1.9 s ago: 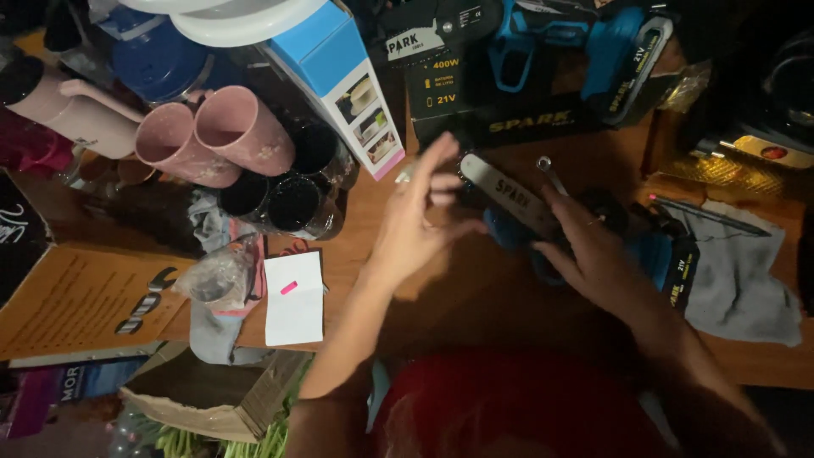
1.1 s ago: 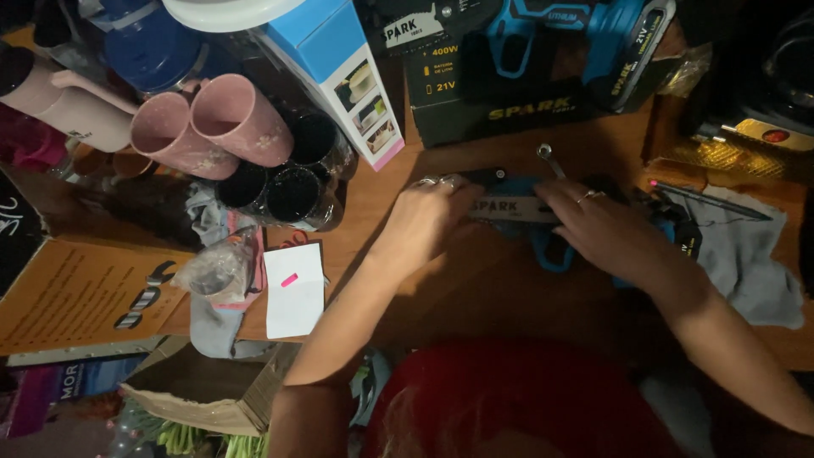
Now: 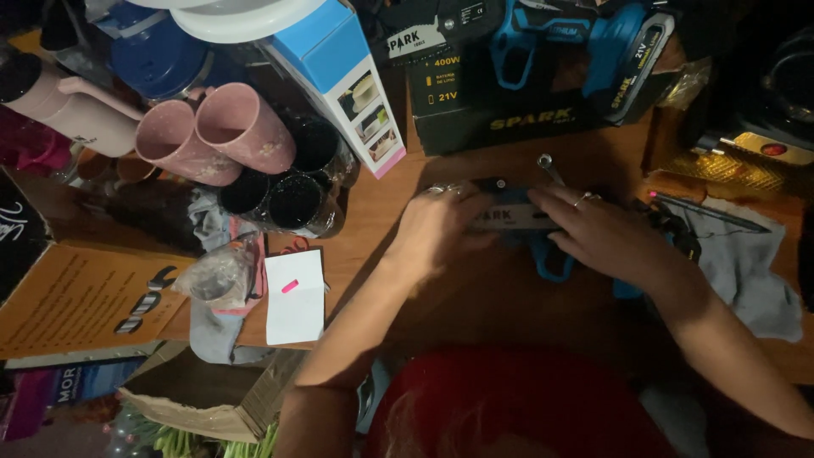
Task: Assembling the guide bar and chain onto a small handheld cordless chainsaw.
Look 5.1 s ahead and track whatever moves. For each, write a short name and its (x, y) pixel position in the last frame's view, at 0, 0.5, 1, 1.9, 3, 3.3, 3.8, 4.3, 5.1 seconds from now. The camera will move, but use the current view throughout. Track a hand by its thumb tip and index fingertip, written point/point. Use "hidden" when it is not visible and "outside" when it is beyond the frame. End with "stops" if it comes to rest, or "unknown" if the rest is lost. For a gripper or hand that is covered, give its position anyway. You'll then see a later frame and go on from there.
silver guide bar with chain: (496, 216) (493, 218) (490, 215) (484, 212) (478, 212) (473, 211) (472, 212) (468, 214) (465, 216)
left hand: (481, 237)/(489, 202) (464, 229)/(464, 193) (469, 234)/(475, 201) (466, 232)/(470, 199) (464, 232)/(463, 196) (456, 231)/(456, 193) (458, 230)/(455, 195) (447, 230)/(451, 197) (449, 233)/(451, 199)
right hand: (557, 237)/(533, 193) (557, 237)/(544, 193) (555, 234)/(539, 190) (563, 200)/(546, 179) (561, 209)/(542, 196) (560, 211)/(536, 194) (560, 212)/(536, 195) (550, 215)/(532, 195) (540, 220)/(525, 196)

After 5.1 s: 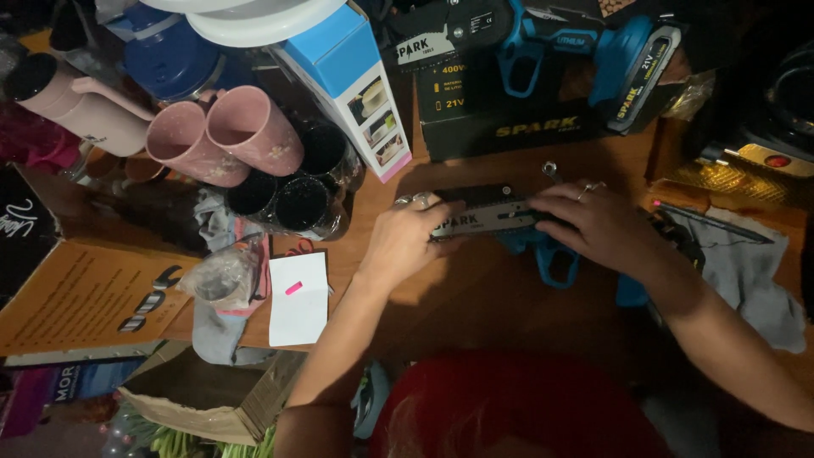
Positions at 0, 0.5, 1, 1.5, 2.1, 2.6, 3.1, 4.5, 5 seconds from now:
silver guide bar with chain: (471, 221) (472, 225) (471, 226) (471, 227) (473, 227) (473, 228) (472, 223) (438, 222) (434, 221)
left hand: (454, 238)/(457, 204) (466, 252)/(452, 224) (460, 250)/(451, 218) (458, 253)/(446, 217) (461, 253)/(461, 210) (458, 253)/(467, 207) (458, 244)/(468, 210) (514, 237)/(522, 222) (506, 217)/(525, 219)
right hand: (545, 226)/(531, 203) (542, 225)/(527, 202) (540, 224)/(526, 202) (540, 227)/(527, 205) (538, 227)/(522, 204) (540, 229)/(527, 208) (540, 231)/(531, 209) (543, 229)/(539, 188) (565, 212)/(554, 190)

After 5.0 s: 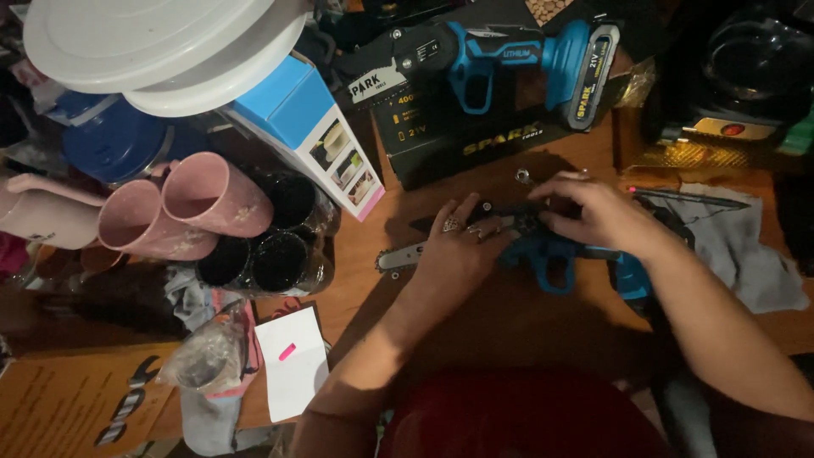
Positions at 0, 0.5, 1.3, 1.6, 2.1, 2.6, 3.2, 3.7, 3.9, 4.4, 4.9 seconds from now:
left hand: (493, 235)/(511, 234) (492, 236)/(512, 237) (495, 238)/(508, 238) (495, 237)/(508, 234) (498, 244)/(501, 205) (497, 247)/(499, 209) stops
right hand: (548, 218)/(533, 200) (544, 225)/(530, 211) (551, 228)/(541, 211) (538, 247)/(526, 204) (535, 245)/(521, 210) (536, 245)/(520, 211) (529, 246)/(514, 205) (529, 247)/(514, 208) (529, 248)/(517, 209) (531, 243)/(519, 211) (554, 231)/(534, 217)

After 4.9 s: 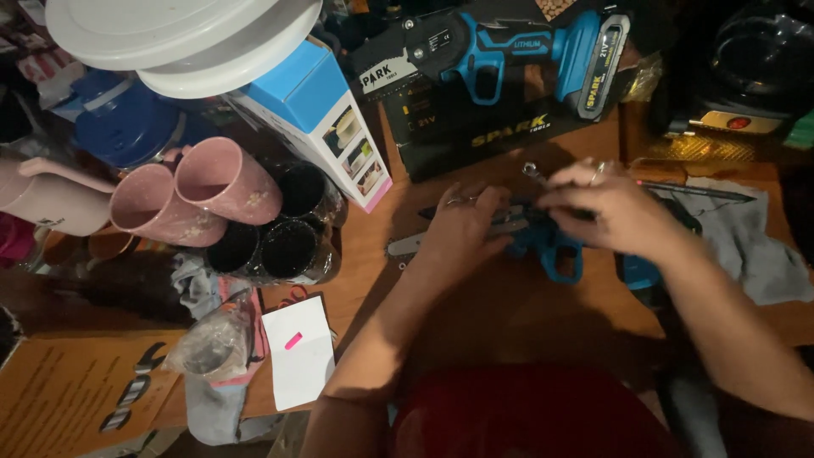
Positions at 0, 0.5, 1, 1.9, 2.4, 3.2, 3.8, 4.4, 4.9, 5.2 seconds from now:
silver guide bar with chain: (422, 242) (420, 243) (400, 246) (404, 244) (410, 244) (412, 246) (410, 246) (409, 246) (403, 250) (402, 251)
blue cordless chainsaw body: (579, 238) (610, 241) (611, 239) (611, 239) (611, 237) (567, 252) stops
black plastic side cover: hidden (590, 193) (590, 193) (590, 193) (590, 193) (590, 193) (588, 200) (549, 209) (515, 226) (515, 223)
left hand: (503, 241)/(505, 196) (509, 242)/(505, 201) (506, 245)/(496, 188) (499, 240)/(502, 221) (500, 237)/(503, 218) (497, 244)/(504, 222) (497, 239)/(501, 226) (493, 245)/(513, 223) (491, 248)/(495, 237) (489, 248)/(499, 237)
right hand: (561, 219)/(541, 205) (545, 245)/(534, 228) (546, 243)/(530, 225) (548, 243)/(534, 227) (549, 245)/(532, 229) (636, 216)/(652, 189) (594, 217)/(625, 217) (561, 236)/(537, 174) (547, 249)/(516, 199) (547, 244)/(525, 212)

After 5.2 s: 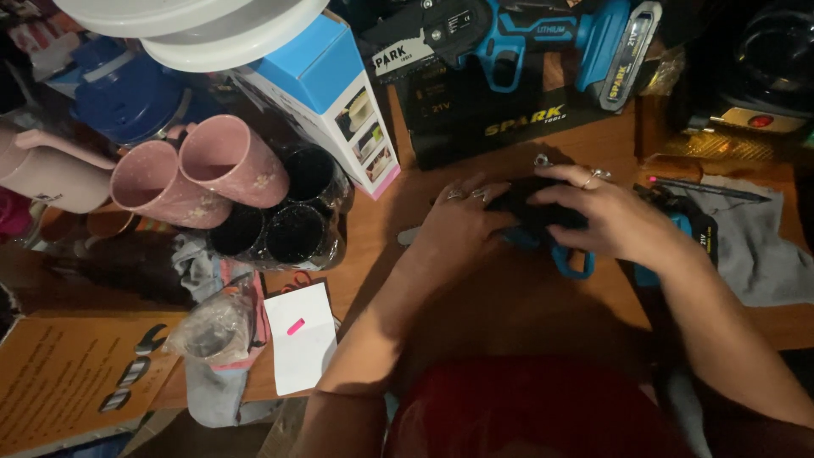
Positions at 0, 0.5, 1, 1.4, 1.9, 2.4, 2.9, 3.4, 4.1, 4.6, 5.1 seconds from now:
silver guide bar with chain: (411, 235) (413, 235) (420, 233) (420, 233) (418, 233) (419, 232) (418, 234) (411, 235) (459, 221) stops
blue cordless chainsaw body: (590, 244) (590, 244) (590, 244) (590, 244) (590, 244) (590, 244) (590, 244) (619, 238) (621, 234) stops
left hand: (501, 236)/(511, 224) (501, 227)/(505, 221) (500, 225)/(498, 224) (499, 225)/(499, 227) (499, 226)/(497, 226) (498, 225)/(500, 221) (487, 211)/(499, 226) (486, 208)/(492, 225) (447, 246)/(440, 195) (441, 241)/(449, 189) (441, 241)/(447, 191)
right hand: (559, 234)/(539, 200) (552, 242)/(537, 211) (552, 243)/(537, 215) (551, 245)/(529, 193) (547, 241)/(530, 196) (547, 245)/(529, 199) (531, 228)/(526, 194) (533, 232)/(527, 185) (540, 225)/(526, 181) (537, 227)/(526, 182) (534, 233)/(524, 186)

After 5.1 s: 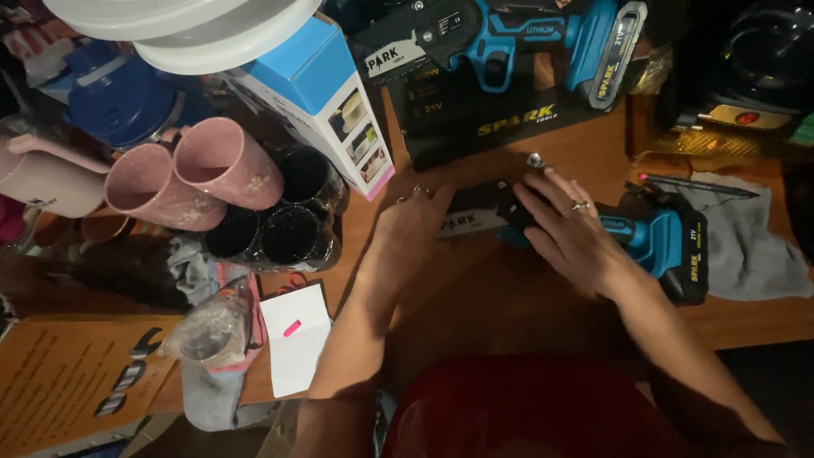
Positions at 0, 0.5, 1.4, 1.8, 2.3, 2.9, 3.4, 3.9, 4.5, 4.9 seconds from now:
silver guide bar with chain: (455, 224) (455, 225) (412, 234) stops
left hand: (437, 244)/(442, 194) (444, 244)/(442, 189) (371, 255)/(379, 253) (412, 295)/(403, 282) (506, 223)/(492, 216) (525, 207)/(517, 191) (512, 213)/(516, 188) (506, 210)/(509, 182) (511, 208)/(509, 182) (517, 208)/(509, 183)

